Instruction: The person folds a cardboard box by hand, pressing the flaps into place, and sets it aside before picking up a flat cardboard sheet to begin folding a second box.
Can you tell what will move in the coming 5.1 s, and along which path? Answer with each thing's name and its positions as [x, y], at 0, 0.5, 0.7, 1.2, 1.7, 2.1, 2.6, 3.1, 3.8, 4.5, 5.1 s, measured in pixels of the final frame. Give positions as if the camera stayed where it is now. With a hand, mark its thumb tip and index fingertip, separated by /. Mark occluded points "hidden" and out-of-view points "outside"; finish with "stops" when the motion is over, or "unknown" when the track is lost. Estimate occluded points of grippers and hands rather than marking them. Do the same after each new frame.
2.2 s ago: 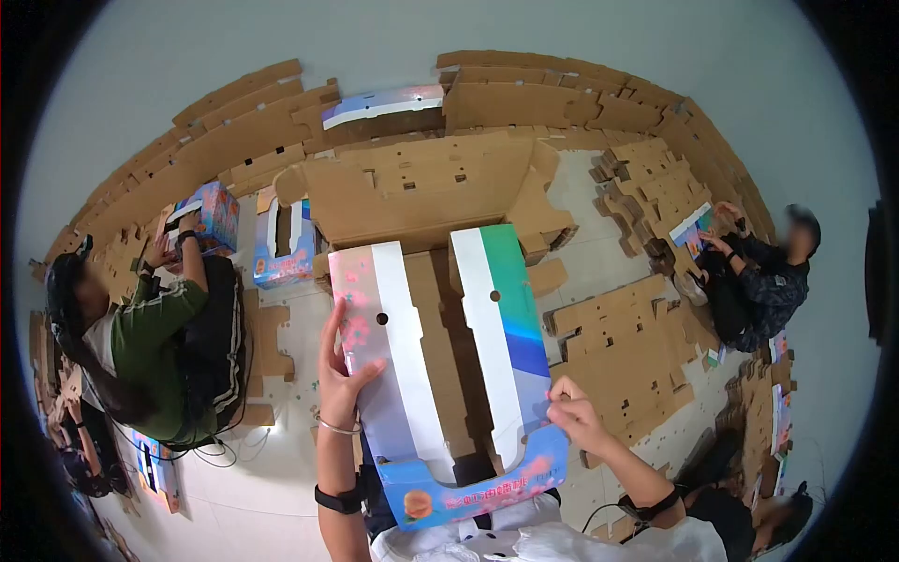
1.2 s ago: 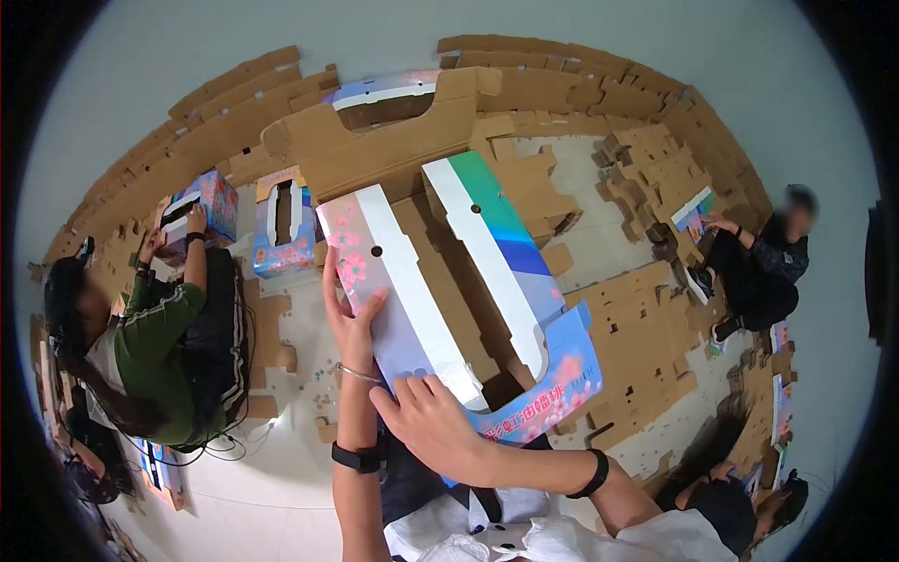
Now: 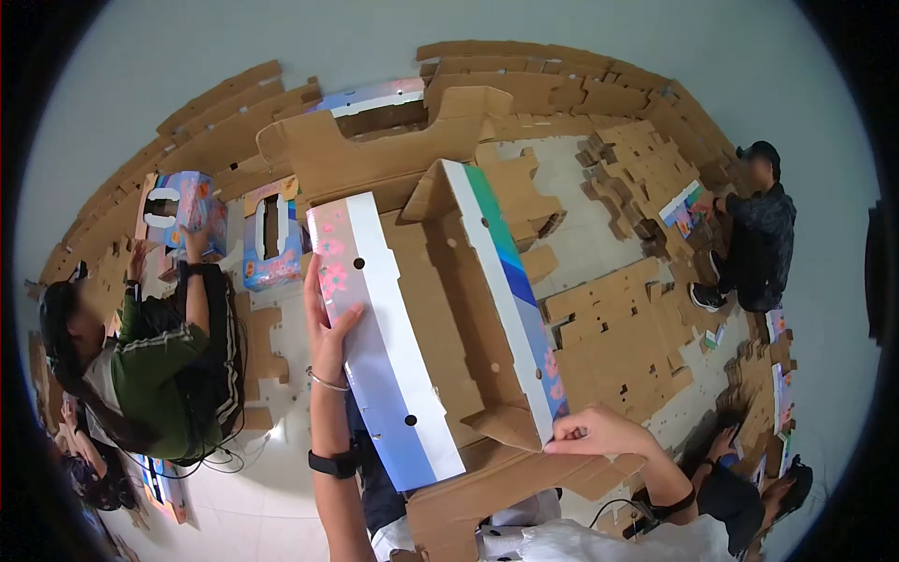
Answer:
colorful printed cardboard fruit box: [433, 316] [438, 329] [452, 320] [458, 303] [453, 291] [410, 297] [433, 311] [412, 306] [425, 323] [410, 286] [394, 283]
left hand: [362, 308]/[319, 254] [363, 313]/[319, 262] [363, 317]/[312, 264] [366, 314]/[317, 263] [368, 335]/[314, 277] [223, 383]/[272, 376] [338, 483]/[333, 462] [314, 452]/[313, 447] [308, 449]/[308, 444] [282, 363]/[284, 361] [289, 369]/[291, 365]
right hand: [551, 460]/[564, 454] [503, 352]/[464, 319] [613, 295]/[590, 228] [583, 352]/[566, 317] [451, 400]/[417, 371] [355, 449]/[296, 441] [409, 245]/[378, 214] [353, 227]/[334, 202] [516, 228]/[515, 210] [409, 478]/[377, 459] [538, 341]/[547, 317]

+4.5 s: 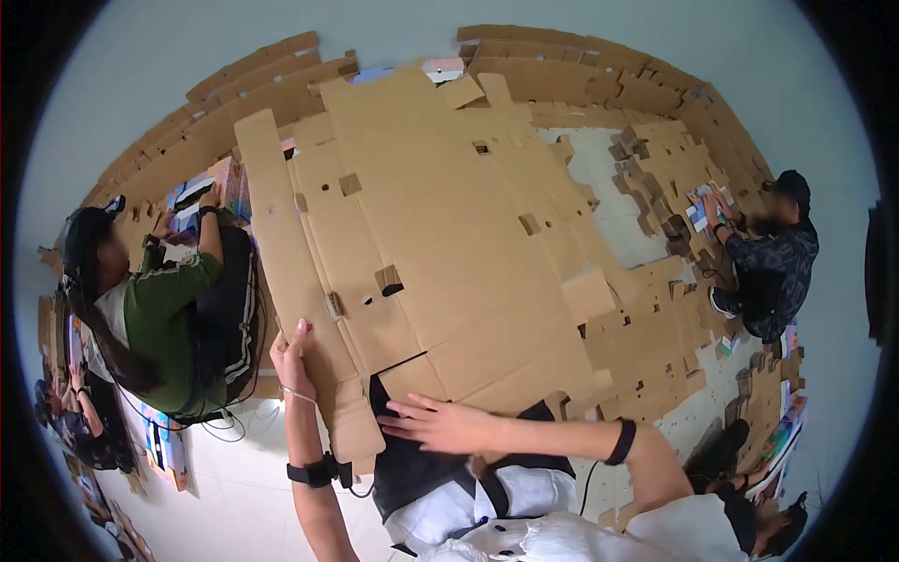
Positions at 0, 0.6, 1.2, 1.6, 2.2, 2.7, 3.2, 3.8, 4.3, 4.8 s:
colorful printed cardboard fruit box: [442, 253] [426, 253] [427, 258] [524, 217] [682, 309] [643, 359] [635, 348] [644, 357] [634, 336] [633, 329]
left hand: [302, 322]/[305, 320] [309, 329]/[311, 326] [316, 350]/[315, 348] [431, 238]/[419, 238] [444, 283]/[445, 261] [425, 298]/[431, 292] [428, 293]/[432, 292] [424, 287]/[425, 290] [423, 287]/[423, 292] [408, 293]/[413, 292]
right hand: [422, 452]/[391, 429] [564, 322]/[574, 300] [567, 277]/[559, 287] [620, 346]/[622, 347] [631, 379]/[620, 374] [600, 407]/[595, 413] [612, 409]/[609, 421] [607, 410]/[602, 423] [553, 358]/[560, 330] [540, 342]/[557, 335]

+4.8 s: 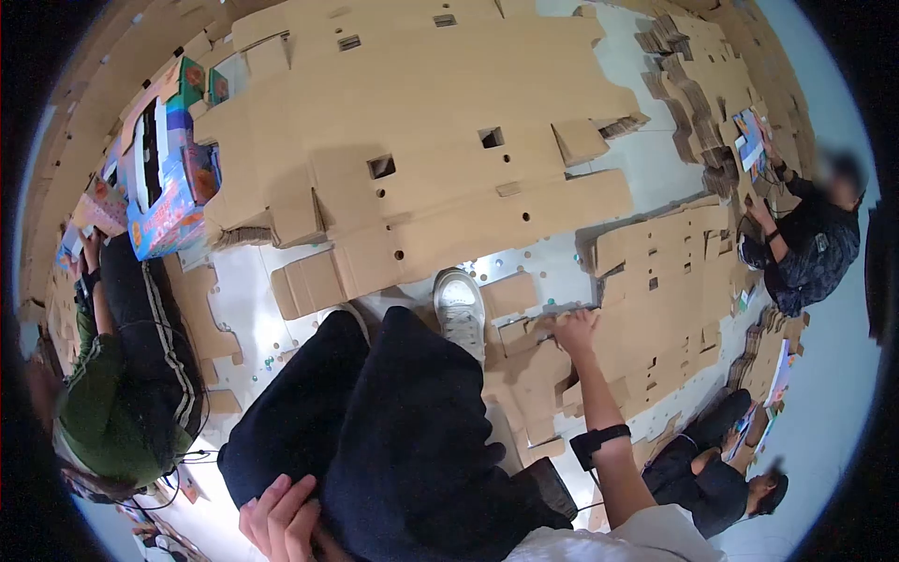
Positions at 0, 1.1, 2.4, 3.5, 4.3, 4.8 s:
colorful printed cardboard fruit box: [164, 162] [164, 162] [170, 148] [154, 558] [407, 535] outside
left hand: [301, 513]/[309, 503] [309, 516]/[317, 507] [195, 215]/[164, 173] unknown
right hand: [547, 325]/[570, 309] [488, 250]/[477, 261] [397, 216]/[390, 175] [539, 484]/[530, 444] outside outside

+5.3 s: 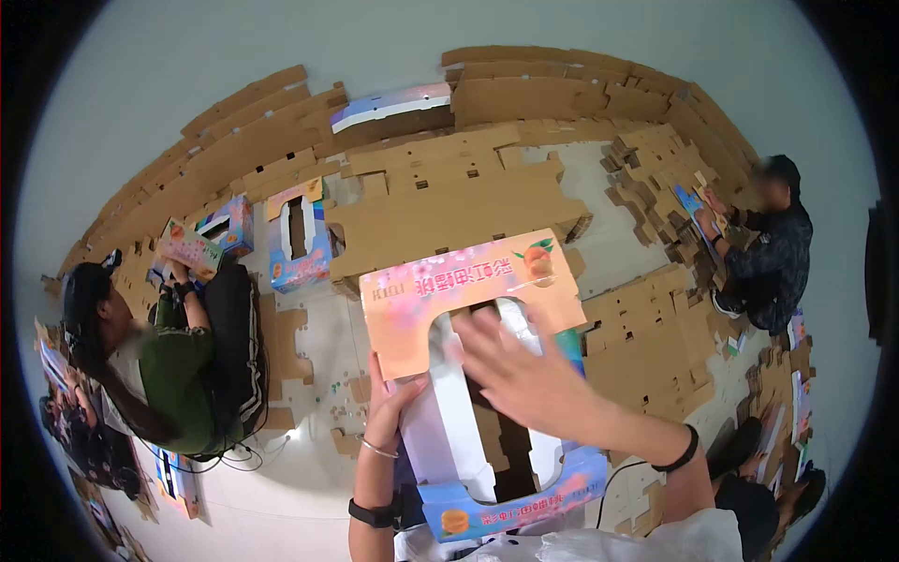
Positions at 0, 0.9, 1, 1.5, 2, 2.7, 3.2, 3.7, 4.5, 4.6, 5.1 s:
colorful printed cardboard fruit box: [485, 386] [479, 372] [479, 372] [468, 374] [471, 343] [476, 326] [482, 335] [490, 349] [473, 361] [470, 359] [455, 351]
left hand: [420, 382]/[386, 342] [416, 372]/[395, 341] [411, 375]/[390, 344] [396, 390]/[374, 357] [397, 341]/[369, 311] [412, 317]/[377, 291] [418, 326]/[381, 294] [425, 333]/[369, 301] [348, 481]/[292, 435] [363, 507]/[336, 474] [308, 479]/[303, 461]
right hand: [493, 391]/[461, 345] [339, 415]/[314, 404] [413, 436]/[390, 427] [573, 435]/[578, 434] [583, 368]/[594, 371] [415, 443]/[439, 442] [547, 452]/[529, 449] [535, 343]/[545, 265] [634, 335]/[628, 337] [636, 352]/[627, 356] [625, 359]/[613, 366]

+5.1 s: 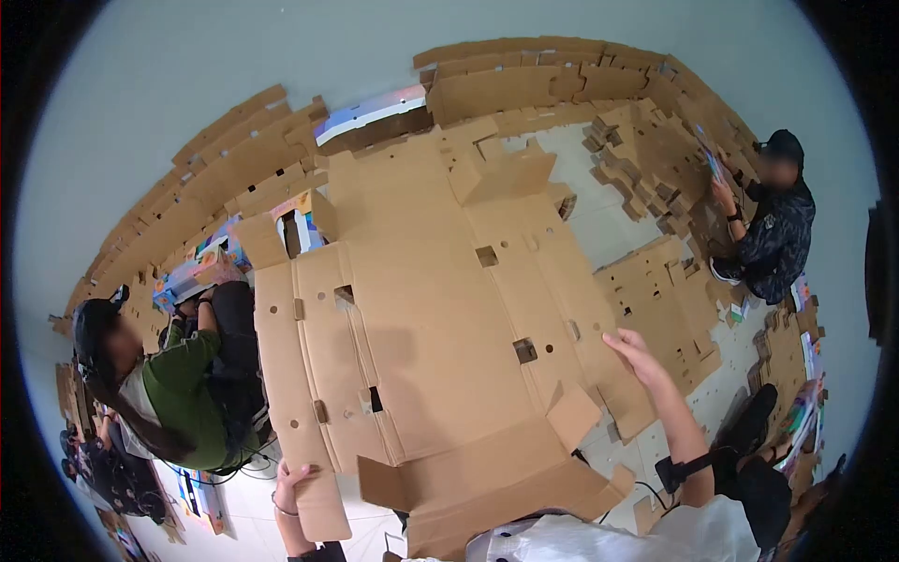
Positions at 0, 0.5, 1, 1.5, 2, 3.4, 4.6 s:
colorful printed cardboard fruit box: [435, 337] [432, 314] [448, 291] [623, 257] [610, 268] [600, 300] [641, 317]
left hand: [309, 470]/[306, 454] [311, 470]/[299, 445] [308, 434]/[300, 409] [470, 260]/[489, 212] [471, 326]/[487, 292] [415, 332]/[413, 320] [415, 332]/[413, 320]
right hand: [608, 333]/[599, 341] [617, 327]/[610, 327] [604, 351]/[611, 329] [715, 373]/[724, 361] [662, 447]/[668, 442] [549, 362]/[561, 342] [612, 349]/[615, 342]

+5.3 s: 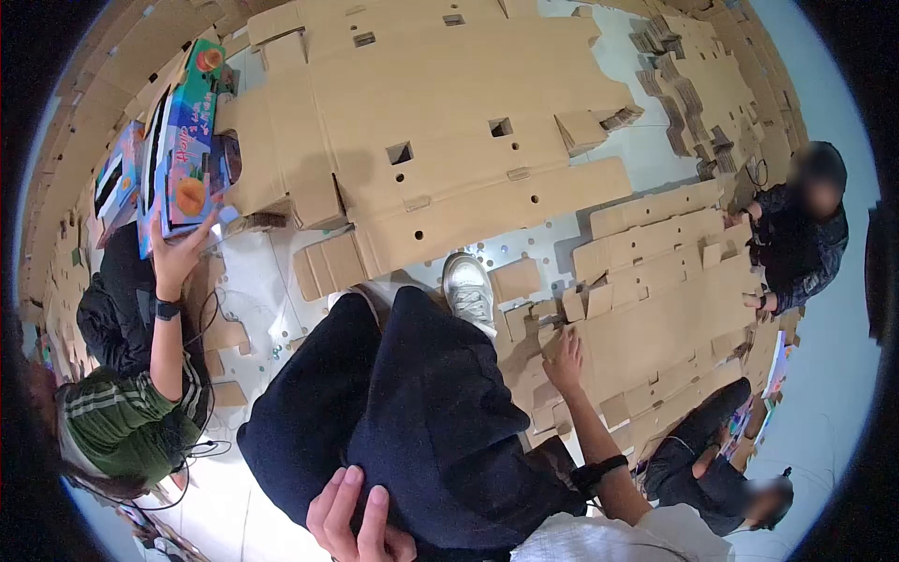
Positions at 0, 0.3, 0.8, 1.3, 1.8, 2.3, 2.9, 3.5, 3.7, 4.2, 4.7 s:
colorful printed cardboard fruit box: [660, 334] [655, 316] [651, 304] [652, 311] [674, 299] [654, 294] [663, 286] [657, 305] [672, 303] [654, 302] [654, 298]
right hand: [548, 363]/[566, 328] [538, 288]/[550, 260] [575, 307]/[590, 283] [529, 350]/[545, 321] [637, 348]/[654, 330] [548, 326]/[570, 298] [587, 341]/[600, 323] [564, 366]/[575, 353] [595, 377]/[610, 362] [556, 353]/[570, 336] [548, 339]/[571, 319]

